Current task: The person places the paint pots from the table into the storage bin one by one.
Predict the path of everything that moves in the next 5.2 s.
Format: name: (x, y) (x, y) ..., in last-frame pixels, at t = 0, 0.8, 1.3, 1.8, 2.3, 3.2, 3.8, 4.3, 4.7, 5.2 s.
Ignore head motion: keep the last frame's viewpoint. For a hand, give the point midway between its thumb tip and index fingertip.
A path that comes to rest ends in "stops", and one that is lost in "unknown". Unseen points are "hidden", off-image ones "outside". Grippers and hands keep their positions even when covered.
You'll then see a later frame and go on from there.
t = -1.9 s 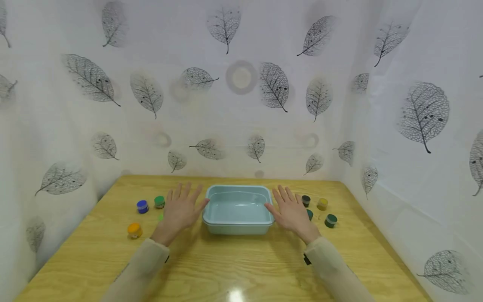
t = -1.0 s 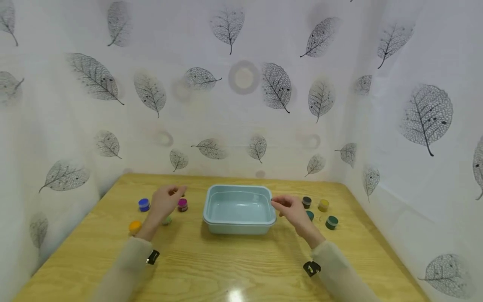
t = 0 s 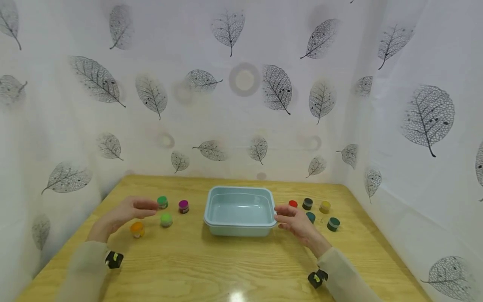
orange paint pot: (137, 230) (138, 229) (138, 228) (140, 223) (150, 215) (173, 199) (193, 197) (205, 196) (213, 196) (226, 195)
left hand: (155, 210) (141, 229) (140, 232) (142, 224) (153, 215) (176, 200) (197, 195) (209, 194) (216, 195) (228, 194)

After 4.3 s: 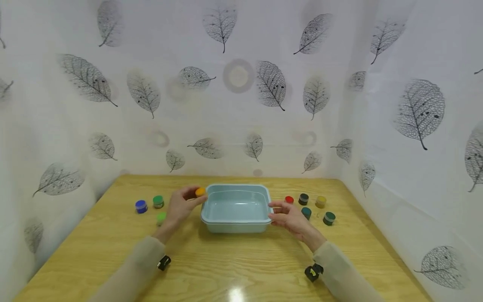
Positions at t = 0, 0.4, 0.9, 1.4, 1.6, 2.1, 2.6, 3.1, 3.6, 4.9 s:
orange paint pot: (201, 195) (209, 194) (222, 193) (230, 193) (234, 193) (246, 198) (251, 198) (253, 200) (250, 203) (255, 203)
left hand: (204, 193) (212, 193) (224, 192) (233, 192) (236, 193) (249, 198) (255, 199) (255, 201) (252, 204) (252, 205)

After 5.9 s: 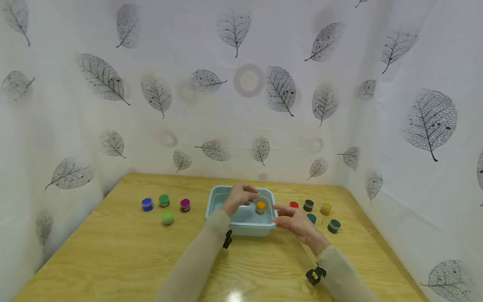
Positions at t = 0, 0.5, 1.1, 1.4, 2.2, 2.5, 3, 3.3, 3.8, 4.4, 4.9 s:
light green paint pot: (168, 218) (168, 218) (168, 218) (168, 218) (168, 218) (168, 218) (168, 218) (168, 218) (169, 217) (174, 212) (185, 200)
left hand: (259, 195) (249, 192) (224, 188) (211, 189) (187, 195) (183, 202) (177, 206) (174, 211) (172, 218) (175, 212) (187, 202)

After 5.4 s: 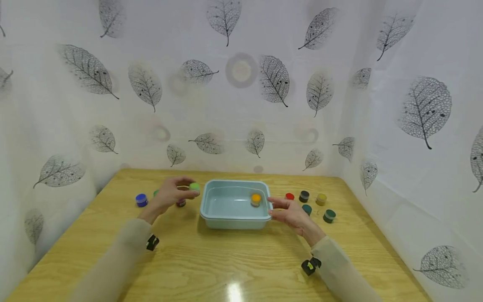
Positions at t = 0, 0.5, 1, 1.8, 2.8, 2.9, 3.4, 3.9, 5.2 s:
light green paint pot: (195, 189) (205, 184) (215, 185) (232, 196) (248, 206) (249, 206) (252, 208) (254, 209) (257, 208)
left hand: (196, 188) (208, 183) (217, 185) (235, 197) (250, 208) (251, 209) (253, 210) (254, 210) (255, 203)

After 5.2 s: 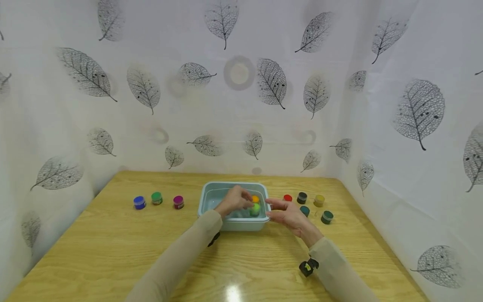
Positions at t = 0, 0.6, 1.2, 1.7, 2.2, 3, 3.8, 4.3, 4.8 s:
magenta paint pot: (178, 201) (178, 201) (178, 201) (178, 201) (178, 201) (178, 201) (179, 200) (180, 198) (187, 185)
left hand: (253, 204) (241, 191) (218, 182) (207, 184) (193, 189) (182, 194) (180, 200) (182, 198) (191, 186)

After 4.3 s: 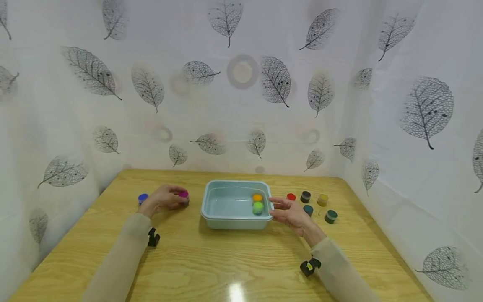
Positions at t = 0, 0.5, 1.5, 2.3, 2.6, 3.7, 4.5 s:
magenta paint pot: (183, 196) (191, 183) (221, 183) (239, 192) (241, 194) (243, 200) (245, 200)
left hand: (186, 196) (194, 184) (223, 184) (242, 192) (244, 195) (244, 202) (244, 202)

